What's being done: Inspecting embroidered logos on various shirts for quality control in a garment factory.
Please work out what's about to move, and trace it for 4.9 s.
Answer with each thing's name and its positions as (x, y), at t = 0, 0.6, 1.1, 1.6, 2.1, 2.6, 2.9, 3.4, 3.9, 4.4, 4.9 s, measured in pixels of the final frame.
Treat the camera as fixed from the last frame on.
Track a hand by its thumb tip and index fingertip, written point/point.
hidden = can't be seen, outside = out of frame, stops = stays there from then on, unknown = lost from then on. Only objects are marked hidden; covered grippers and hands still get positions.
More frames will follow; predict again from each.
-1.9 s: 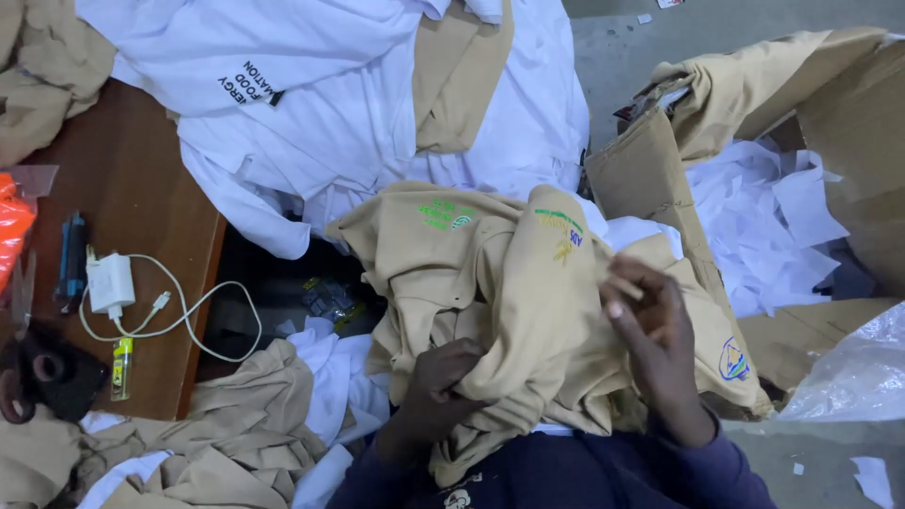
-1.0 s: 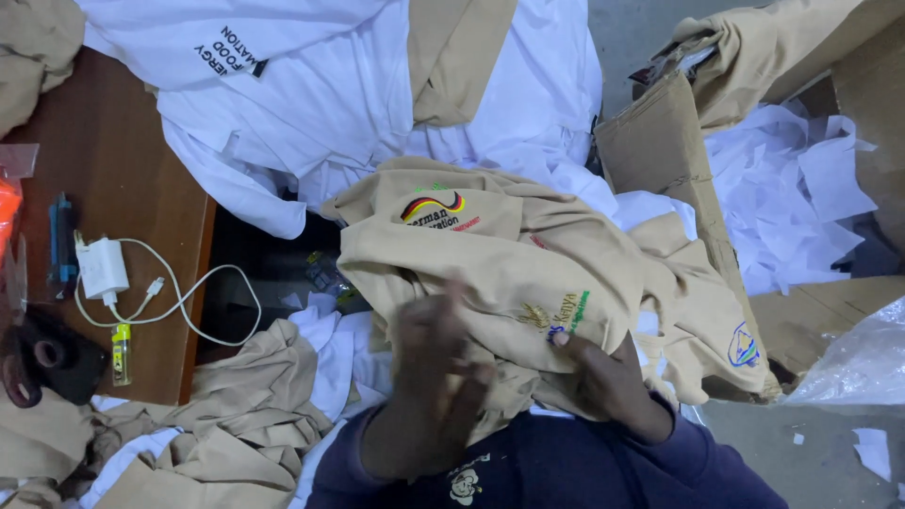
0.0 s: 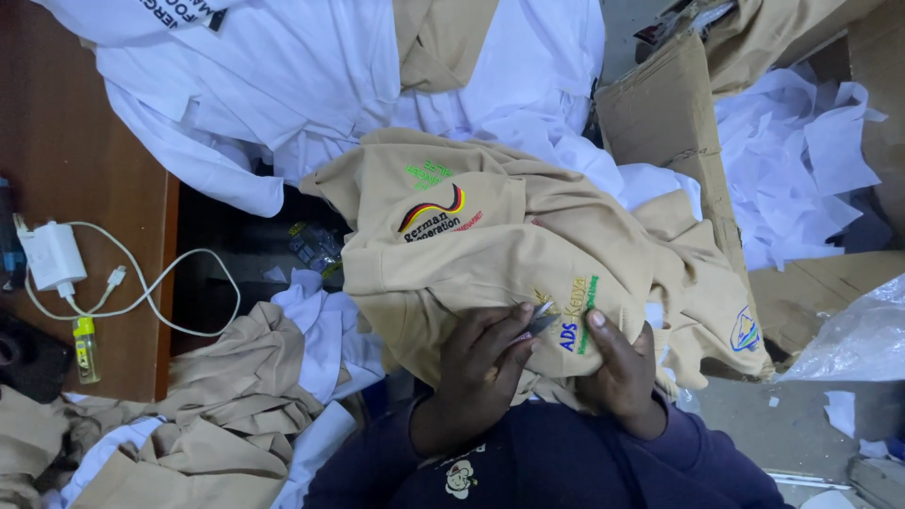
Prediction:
small thread snips: (534, 324) (547, 330) (552, 334) (542, 331) (501, 317) (535, 322) (537, 320) (542, 330) (538, 321) (529, 320) (536, 318)
left hand: (533, 338)/(528, 307) (539, 346)/(540, 319) (532, 342)/(550, 327) (527, 343)/(534, 321) (504, 333)/(494, 302) (529, 334)/(526, 316) (528, 333)/(529, 318) (532, 343)/(533, 322) (524, 336)/(527, 316) (519, 335)/(526, 311) (536, 335)/(530, 307)
right hand: (581, 327)/(588, 305) (594, 308)/(579, 280) (601, 303)/(583, 276) (598, 309)/(581, 282) (599, 311)/(596, 266) (602, 327)/(572, 276) (599, 322)/(588, 276) (596, 326)/(581, 286) (604, 328)/(596, 275) (602, 321)/(577, 269) (608, 314)/(567, 279)

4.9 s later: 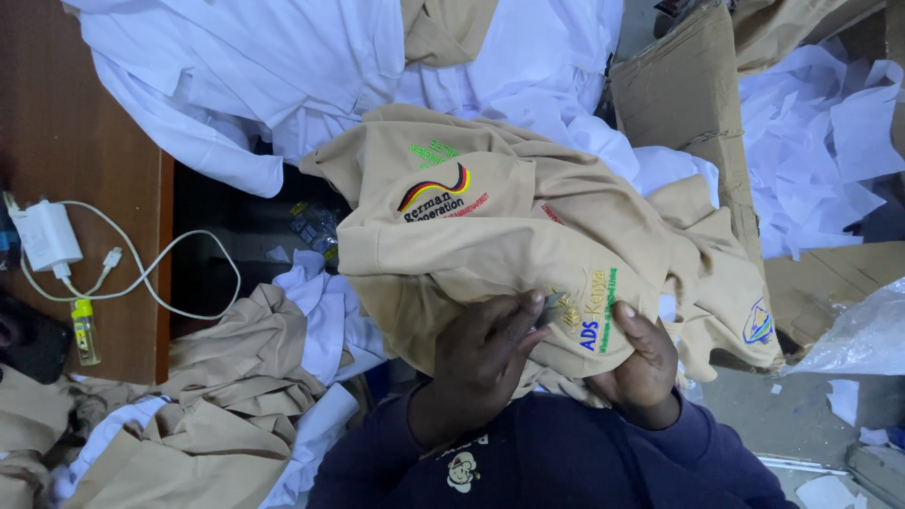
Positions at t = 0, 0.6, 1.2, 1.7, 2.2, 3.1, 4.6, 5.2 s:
left hand: (543, 327)/(538, 298) (536, 320)/(536, 299) (535, 321)/(533, 301) (535, 327)/(531, 303) (534, 324)/(533, 301) (533, 327)/(528, 301) stops
right hand: (620, 305)/(577, 267) (611, 313)/(577, 261) (615, 320)/(600, 255) (618, 324)/(611, 289) (622, 323)/(606, 262) (623, 318)/(606, 257) (629, 311)/(582, 276) (626, 312)/(579, 278)

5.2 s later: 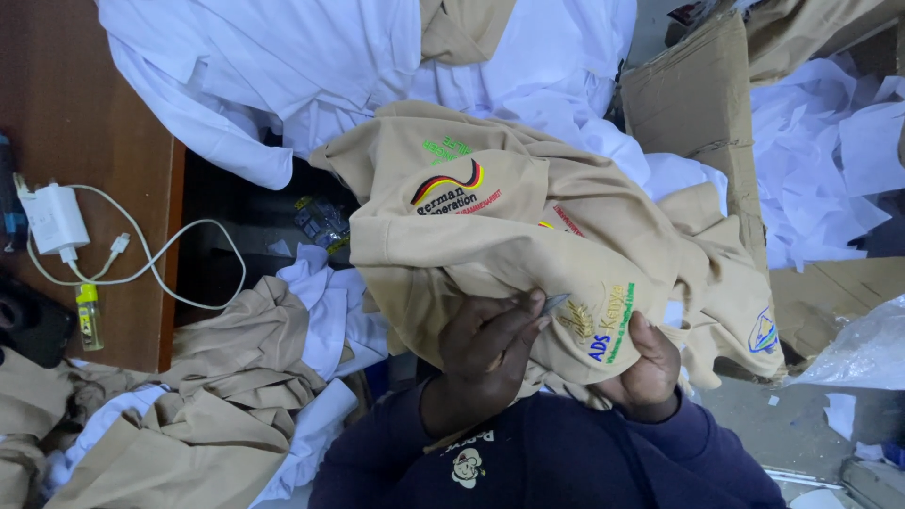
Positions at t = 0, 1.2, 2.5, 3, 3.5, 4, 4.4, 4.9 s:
small thread snips: (549, 305) (552, 319) (543, 303) (568, 320) (572, 323) (566, 321) (573, 317) (576, 323)
left hand: (542, 315)/(536, 299) (542, 331)/(547, 305) (528, 313)/(536, 297) (559, 335)/(559, 306) (562, 336)/(564, 307) (549, 329)/(556, 309) (555, 326)/(564, 308) (559, 335)/(570, 310)
right hand: (638, 317)/(591, 281) (646, 309)/(594, 278) (636, 307)/(586, 285) (638, 311)/(635, 263) (634, 311)/(619, 262) (628, 315)/(619, 272) (629, 320)/(625, 268) (590, 333)/(639, 309)

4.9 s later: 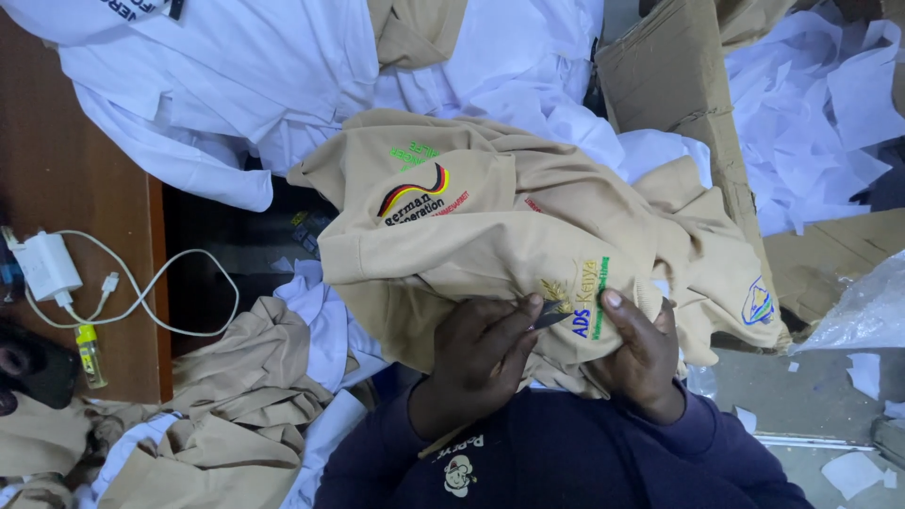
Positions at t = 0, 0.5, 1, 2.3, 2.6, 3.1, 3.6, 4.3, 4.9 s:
beige shirt with embroidered logos: (509, 242) (509, 244) (508, 243) (510, 244) (511, 246) (514, 243) (520, 251) (534, 243) (541, 244)
small thread snips: (546, 314) (545, 314) (549, 311) (556, 317) (551, 316) (554, 309) (542, 305) (511, 253) (550, 263)
left hand: (532, 327)/(536, 302) (529, 328)/(534, 302) (529, 328)/(542, 306) (531, 326)/(550, 312) (534, 328)/(540, 307) (535, 320)/(540, 303) (564, 313)/(586, 302) (525, 260)/(535, 243) (578, 296)/(554, 222)
right hand: (565, 322)/(607, 294) (594, 291)/(583, 266) (573, 323)/(605, 287) (568, 321)/(596, 292) (569, 324)/(601, 301) (602, 296)/(594, 256) (620, 268)/(594, 265) (607, 269)/(576, 258) (626, 260)/(602, 243)

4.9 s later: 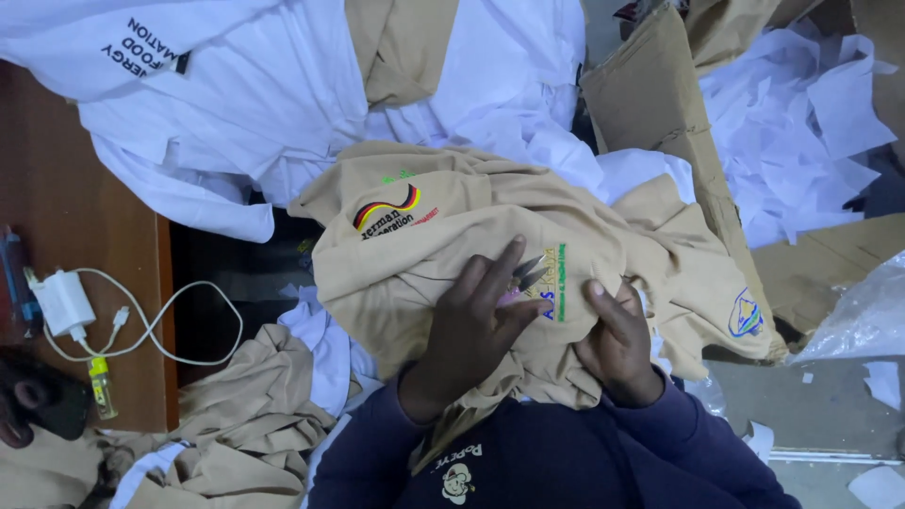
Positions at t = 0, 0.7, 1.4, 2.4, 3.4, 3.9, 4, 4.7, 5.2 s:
small thread snips: (520, 280) (539, 294) (546, 298) stops
left hand: (549, 310)/(522, 241) (533, 311)/(539, 273) (541, 310)/(552, 276) (535, 313)/(538, 278) (538, 313)/(554, 286) (541, 317)/(547, 283) (541, 318)/(547, 283) (537, 318)/(538, 278) (538, 316)/(545, 283)
right hand: (589, 274)/(567, 258) (586, 280)/(570, 268) (576, 299)/(564, 277) (589, 287)/(575, 282) (579, 291)/(577, 297) (580, 288)/(577, 298) (582, 290)/(581, 298) (570, 293)/(563, 295) (574, 288)/(566, 285)

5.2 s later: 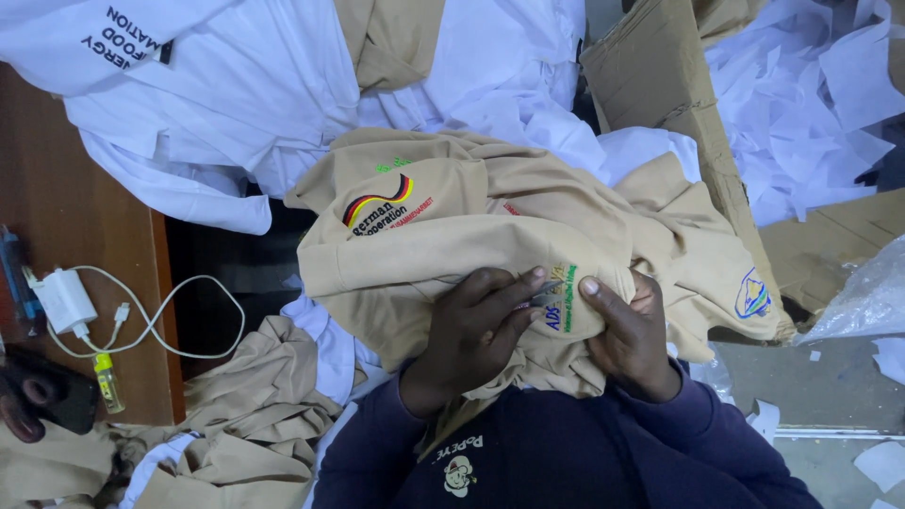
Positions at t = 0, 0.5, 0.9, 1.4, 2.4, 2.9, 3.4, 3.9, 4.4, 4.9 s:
left hand: (540, 307)/(547, 273) (535, 312)/(547, 278) (539, 310)/(548, 273) (541, 309)/(553, 283) (535, 303)/(552, 281) (541, 307)/(549, 275) (536, 301)/(548, 276) (548, 316)/(546, 269) (550, 321)/(555, 288) (554, 318)/(561, 287)
right hand: (577, 279)/(569, 275) (575, 281)/(566, 275) (578, 281)/(571, 281) (579, 289)/(572, 291) (581, 283)/(572, 288) (577, 284)/(570, 286) (576, 287)/(571, 292) (579, 281)/(603, 278) stops

